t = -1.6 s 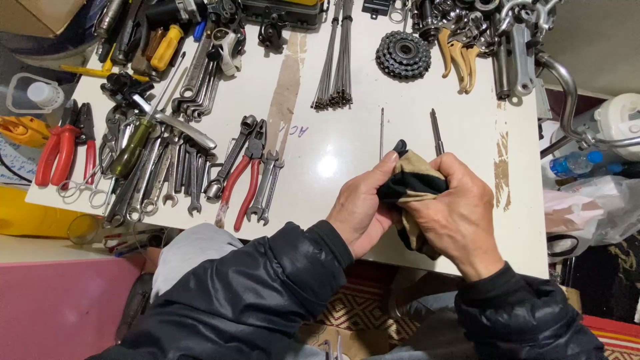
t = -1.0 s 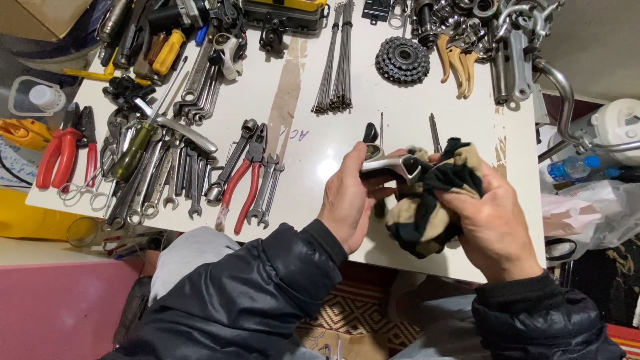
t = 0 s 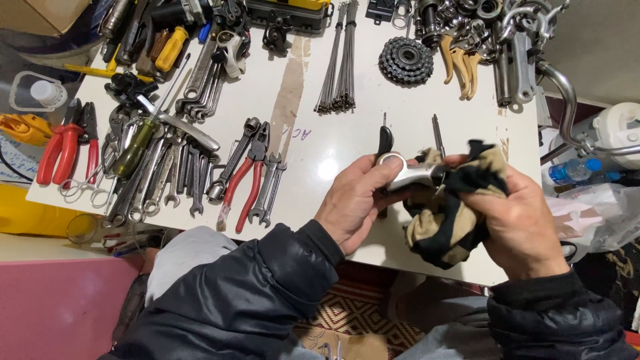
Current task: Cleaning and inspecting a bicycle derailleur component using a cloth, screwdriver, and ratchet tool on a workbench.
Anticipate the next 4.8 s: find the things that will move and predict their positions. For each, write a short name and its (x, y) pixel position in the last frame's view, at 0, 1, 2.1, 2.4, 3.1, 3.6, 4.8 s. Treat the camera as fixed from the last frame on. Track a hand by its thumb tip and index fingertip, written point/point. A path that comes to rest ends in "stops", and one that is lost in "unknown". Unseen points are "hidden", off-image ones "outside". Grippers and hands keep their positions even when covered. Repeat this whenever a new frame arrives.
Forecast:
black and silver bicycle gear shifter: (404, 173) (394, 180) (404, 191) (410, 200) (407, 192) (410, 199) (403, 172)
black and tan striped cloth: (452, 207) (431, 201) (442, 202) (433, 198) (452, 194) (445, 205) (444, 201)
left hand: (396, 162)/(405, 162) (414, 196)/(406, 166) (415, 210)/(419, 171) (404, 213)/(421, 173) (406, 207)/(420, 159) (414, 212)/(427, 175) (422, 188)/(401, 151)
right hand: (457, 192)/(450, 166) (428, 188)/(431, 177) (435, 204)/(443, 191) (433, 202)/(441, 197) (446, 196)/(448, 164) (441, 198)/(442, 172) (444, 194)/(444, 159)

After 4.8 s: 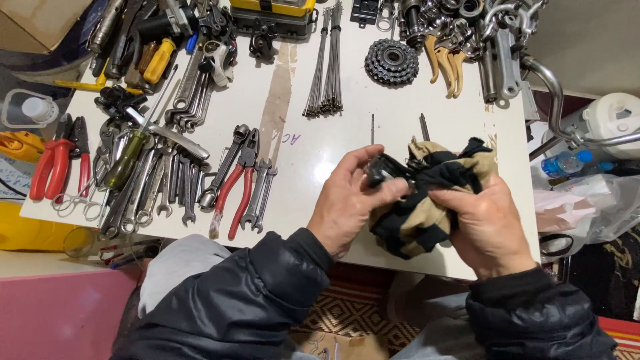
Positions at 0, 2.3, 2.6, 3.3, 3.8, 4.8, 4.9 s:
black and silver bicycle gear shifter: (386, 172) (371, 165) (370, 166) (355, 155) (310, 137) (289, 133) (290, 134)
black and tan striped cloth: (428, 198) (397, 223) stops
wooden-handled screwdriver: (424, 128) (424, 128) (424, 128) (437, 179) (472, 165) (378, 206) (378, 205)
left hand: (403, 187)/(385, 151) (364, 141)/(389, 146) (362, 141)/(389, 147) (340, 125)/(363, 143) (309, 106)/(314, 135) (288, 105)/(292, 131) (288, 105)/(292, 132)

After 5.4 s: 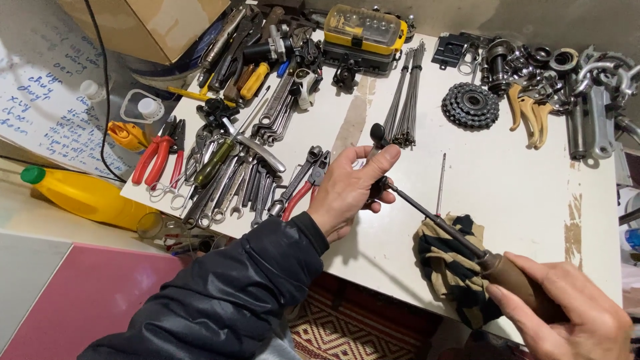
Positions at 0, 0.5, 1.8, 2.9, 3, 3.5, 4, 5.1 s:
black and silver bicycle gear shifter: (378, 165) (379, 169) (389, 160) stops
wooden-handled screwdriver: (477, 254) (474, 262) (483, 261) (480, 263) (483, 267) (482, 266) (480, 265) (492, 265)
left hand: (394, 148)/(384, 154) (394, 151)/(390, 155) (392, 159)/(394, 154) (393, 157)/(395, 150) (394, 157)/(397, 149) (395, 158)/(397, 148) (394, 159)/(394, 151) (384, 140)/(403, 147)
right hand: (493, 286)/(508, 257) (493, 304)/(508, 296) (518, 287)/(518, 306) (519, 284)/(492, 274) (517, 284)/(484, 283) (514, 292)/(491, 277) (514, 289)/(488, 286) (525, 287)/(497, 289)

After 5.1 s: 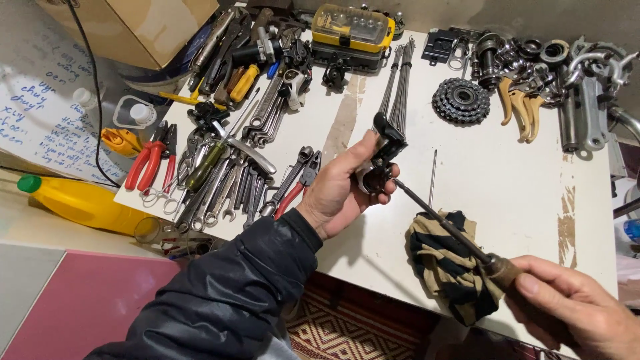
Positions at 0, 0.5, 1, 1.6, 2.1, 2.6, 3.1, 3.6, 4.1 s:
black and silver bicycle gear shifter: (381, 156) (387, 161) (393, 163) (394, 169) (370, 145) (377, 145) (379, 146) (386, 143) (385, 145)
wooden-handled screwdriver: (485, 260) (507, 219) (497, 220) (498, 221) (497, 227) (484, 241) (484, 242) (488, 251) (487, 245)
left hand: (371, 137)/(391, 144) (373, 153)/(390, 137) (378, 165)/(388, 144) (380, 170)/(391, 147) (364, 144)/(374, 147) (371, 145)/(383, 142) (373, 147)/(386, 139) (378, 148)/(390, 122) (379, 149)/(393, 127)
right hand: (518, 281)/(491, 284) (517, 248)/(532, 230) (499, 252)/(517, 229) (502, 249)/(517, 234) (535, 261)/(508, 240) (525, 271)/(502, 249) (525, 273)/(498, 255) (523, 283)/(502, 261) (503, 287)/(523, 246)

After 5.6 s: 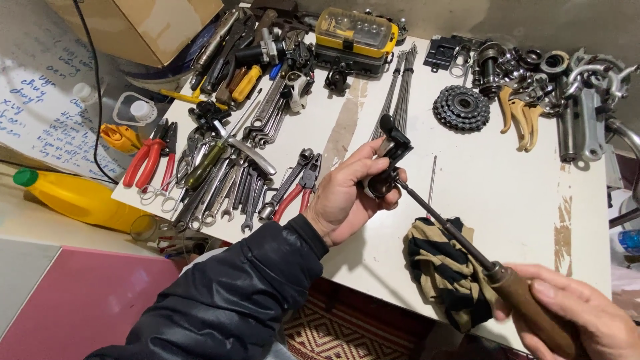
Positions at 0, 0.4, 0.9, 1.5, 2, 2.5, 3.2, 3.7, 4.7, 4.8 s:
black and silver bicycle gear shifter: (389, 157) (391, 156) (394, 157) (424, 169) (433, 189) (415, 185) (391, 180) (366, 150) (374, 154) (374, 156)
wooden-handled screwdriver: (487, 265) (485, 260) (480, 252) (567, 242) (482, 238) (489, 231) (481, 236) (464, 256) (463, 251) (469, 246)
left hand: (382, 162)/(397, 139) (381, 159)/(398, 137) (377, 163)/(396, 135) (415, 190)/(406, 144) (432, 224)/(423, 168) (406, 204)/(414, 163) (387, 189)/(394, 155) (363, 166)/(375, 142) (370, 172)/(384, 146) (370, 172)/(382, 148)
right hand: (532, 291)/(497, 270) (517, 296)/(500, 261) (491, 294)/(499, 260) (500, 268)/(499, 244) (441, 263)/(441, 207) (452, 255)/(449, 226) (463, 271)/(458, 254) (465, 285)/(466, 267) (464, 280)/(473, 252) (470, 275)/(482, 244)

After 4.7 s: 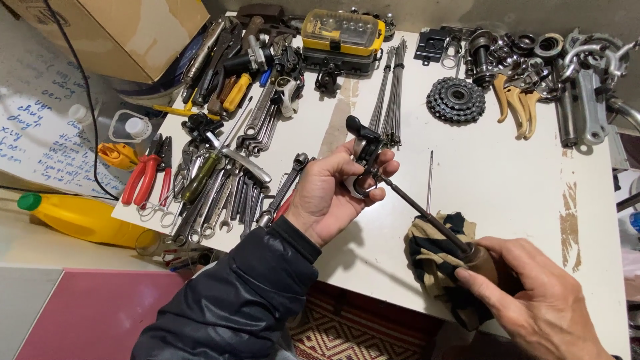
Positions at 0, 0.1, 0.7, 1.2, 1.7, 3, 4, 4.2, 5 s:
wooden-handled screwdriver: (462, 247) (467, 241) (473, 243) (471, 245) (473, 249) (479, 252) (486, 255) (484, 252) (488, 258)
right hand: (465, 276)/(473, 246) (470, 270)/(481, 238) (482, 278)/(503, 249) (484, 276)/(481, 252) (491, 288)/(496, 270) (514, 280)/(492, 276) (528, 277)/(511, 290) (529, 269)/(502, 276) (532, 282)/(520, 296)

